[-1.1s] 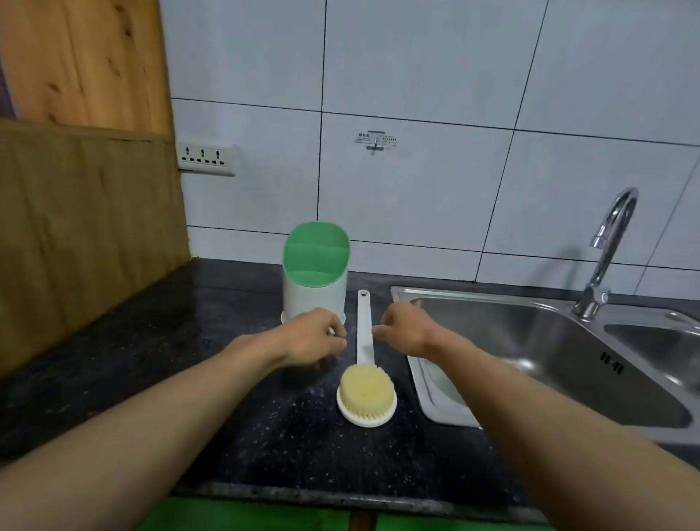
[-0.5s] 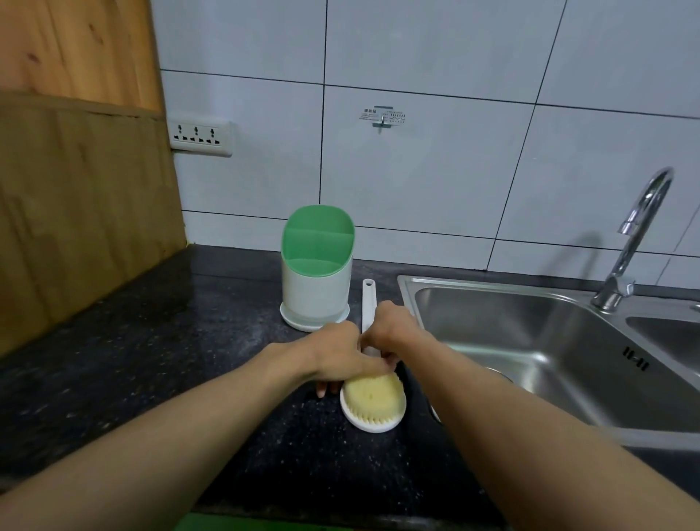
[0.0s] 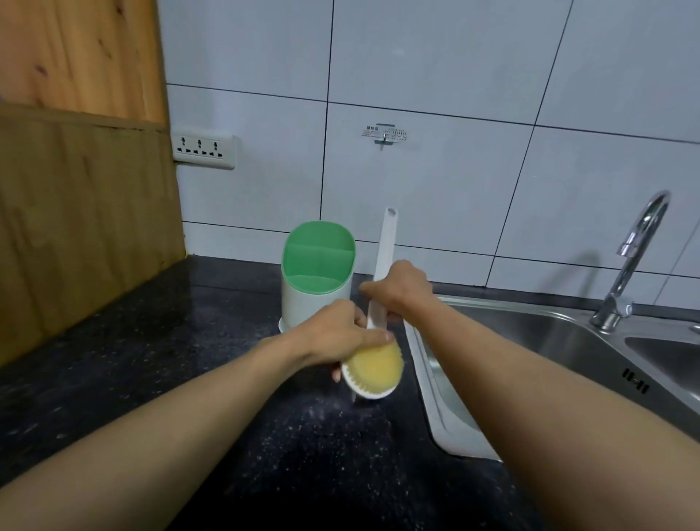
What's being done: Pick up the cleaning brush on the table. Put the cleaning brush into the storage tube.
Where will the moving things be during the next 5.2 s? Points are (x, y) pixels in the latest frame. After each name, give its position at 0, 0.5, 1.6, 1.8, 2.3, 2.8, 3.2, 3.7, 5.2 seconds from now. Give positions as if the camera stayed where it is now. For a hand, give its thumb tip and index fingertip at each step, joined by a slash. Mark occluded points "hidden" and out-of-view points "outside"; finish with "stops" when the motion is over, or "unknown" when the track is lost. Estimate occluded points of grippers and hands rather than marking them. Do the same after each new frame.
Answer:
white long-handled cleaning brush with yellow bristles: (380, 293) (385, 174) (363, 154) (362, 160) (357, 175) (355, 187) (350, 193) (347, 203) (348, 206)
left hand: (394, 336)/(369, 344) (355, 208)/(332, 215) (326, 222)/(325, 217) (325, 226)/(324, 221) (315, 225)/(322, 225) (313, 235)/(306, 249) (318, 236)/(308, 257) (321, 232)/(312, 258) (324, 241)/(318, 257)
right hand: (360, 287)/(379, 286) (371, 175)/(386, 185) (343, 161)/(360, 164) (344, 160)/(356, 169) (340, 172)/(352, 181) (343, 192)/(353, 199) (338, 203)/(352, 203) (331, 219)/(348, 217) (339, 215)/(350, 214)

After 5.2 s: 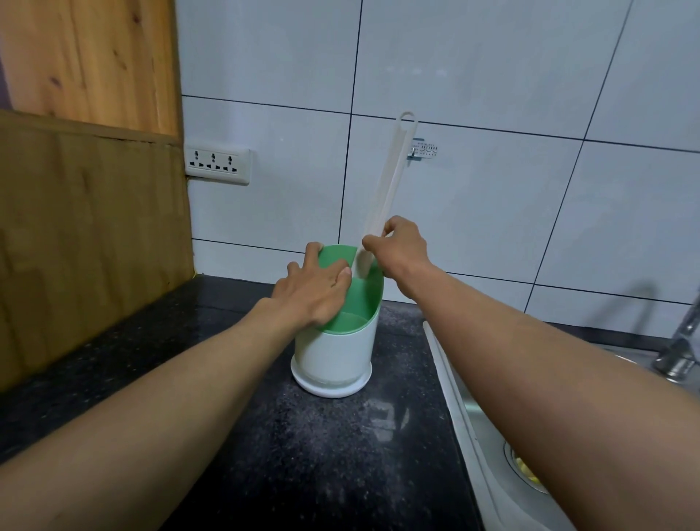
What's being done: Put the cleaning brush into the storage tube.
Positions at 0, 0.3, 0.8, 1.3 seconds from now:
left hand: (347, 268)/(339, 286) (347, 270)/(340, 285) (344, 268)/(337, 281) (340, 264)/(335, 270)
right hand: (365, 238)/(377, 238) (377, 228)/(375, 233) (376, 239)/(375, 246) (381, 252)/(392, 253)

